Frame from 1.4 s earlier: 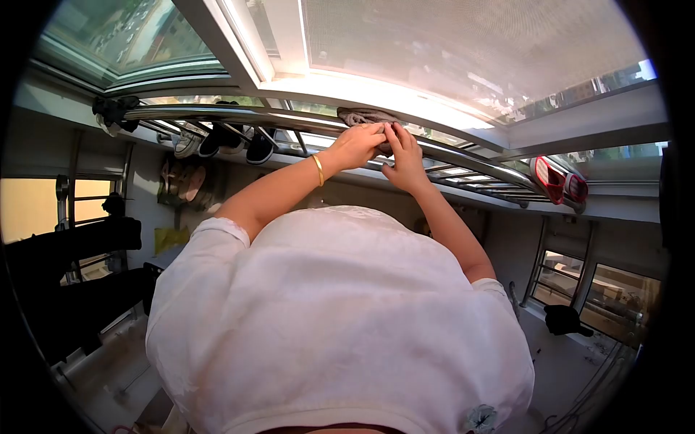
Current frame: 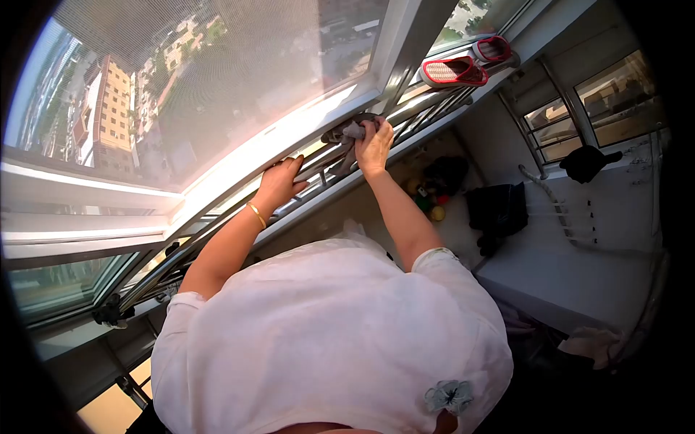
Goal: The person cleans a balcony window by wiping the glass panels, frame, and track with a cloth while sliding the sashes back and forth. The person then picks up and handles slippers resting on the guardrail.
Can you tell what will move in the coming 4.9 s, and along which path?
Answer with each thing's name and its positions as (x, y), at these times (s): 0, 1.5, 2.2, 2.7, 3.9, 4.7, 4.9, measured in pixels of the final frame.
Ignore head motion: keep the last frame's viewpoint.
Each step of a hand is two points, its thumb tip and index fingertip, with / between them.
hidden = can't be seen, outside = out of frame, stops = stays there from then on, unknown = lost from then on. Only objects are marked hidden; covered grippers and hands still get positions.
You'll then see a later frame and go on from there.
gray cleaning cloth: (349, 133) (423, 62) (409, 76) (461, 111) (310, 213) (271, 230) (260, 230)
red plaid slipper: (454, 73) (454, 73) (454, 73) (454, 73) (285, 183) (215, 228) (212, 230)
left hand: (305, 185)/(300, 161) (308, 182)/(303, 157) (309, 183)/(303, 159) (309, 182)/(302, 158) (259, 220)/(234, 202) (185, 243)/(178, 243) (194, 243)/(178, 242)
right hand: (363, 134)/(367, 121) (421, 64)/(430, 64) (413, 76)/(417, 70) (465, 83)/(468, 95) (295, 180)/(306, 192) (259, 221)/(246, 200) (255, 216)/(238, 199)

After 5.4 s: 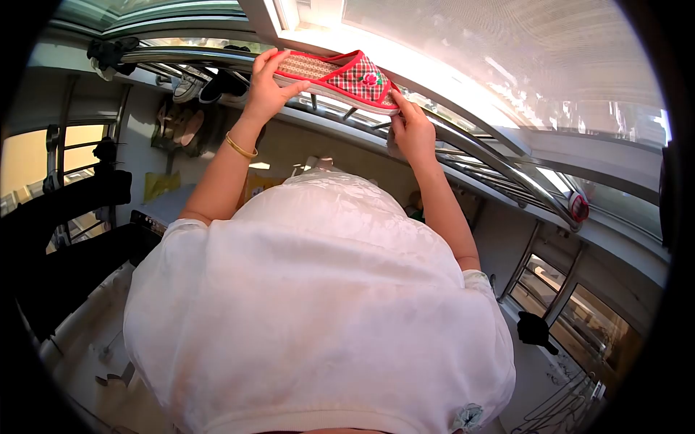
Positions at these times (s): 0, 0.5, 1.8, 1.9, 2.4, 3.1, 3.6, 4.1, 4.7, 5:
gray cleaning cloth: (393, 140) (405, 157) (430, 207) (432, 208) (442, 218) (467, 238) (544, 212) (550, 199) (546, 212) (478, 250)
red plaid slipper: (337, 80) (320, 148) (328, 117) (329, 116) (330, 115) stops
red plaid slipper: (579, 206) (579, 206) (579, 206) (579, 206) (579, 206) (579, 206) (579, 206) (579, 208) (575, 211) (519, 226)
left hand: (305, 84)/(284, 49) (269, 158)/(277, 148) (329, 126)/(319, 126) (331, 125)/(320, 124) (331, 124)/(324, 125) (418, 150)/(417, 138) (478, 157)/(477, 140) (473, 156)/(475, 136) stops
right hand: (397, 115)/(396, 92) (400, 150)/(400, 121) (427, 211)/(430, 190) (427, 213)/(431, 192) (437, 220)/(442, 200) (476, 224)/(482, 216) (561, 206)/(563, 209) (570, 204)/(566, 196) (559, 214)/(558, 208) (498, 242)/(497, 234)

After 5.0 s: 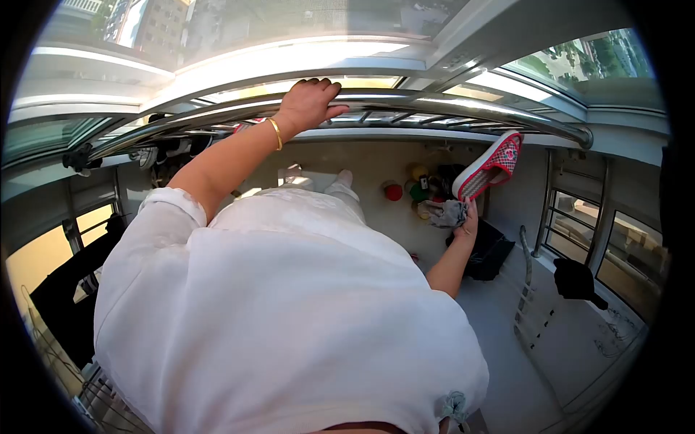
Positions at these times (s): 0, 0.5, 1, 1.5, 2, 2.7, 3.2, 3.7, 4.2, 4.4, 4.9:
gray cleaning cloth: (445, 213) (370, 220) (286, 171) (287, 139) (299, 171) (427, 148) (475, 100) (522, 108) (380, 143) (338, 254) (311, 303)
red plaid slipper: (488, 166) (335, 177) (266, 140) (286, 122) (280, 129) stops
left hand: (343, 109)/(334, 91) (227, 123)/(224, 110) (190, 176)/(186, 166) (181, 188)/(177, 176) (213, 151)/(211, 132) (360, 120)/(376, 81) (365, 115)/(378, 85) (366, 114)/(378, 86) (368, 115)/(377, 87) (366, 115)/(377, 89) (364, 102)/(370, 74)
right hand: (468, 196)/(467, 186) (356, 199)/(355, 195) (277, 152)/(287, 149) (290, 124)/(294, 127) (300, 152)/(294, 155) (456, 169)/(452, 156) (464, 94)/(481, 98) (516, 105)/(527, 115) (374, 156)/(381, 153) (344, 254)/(343, 259) (322, 306)/(329, 313)

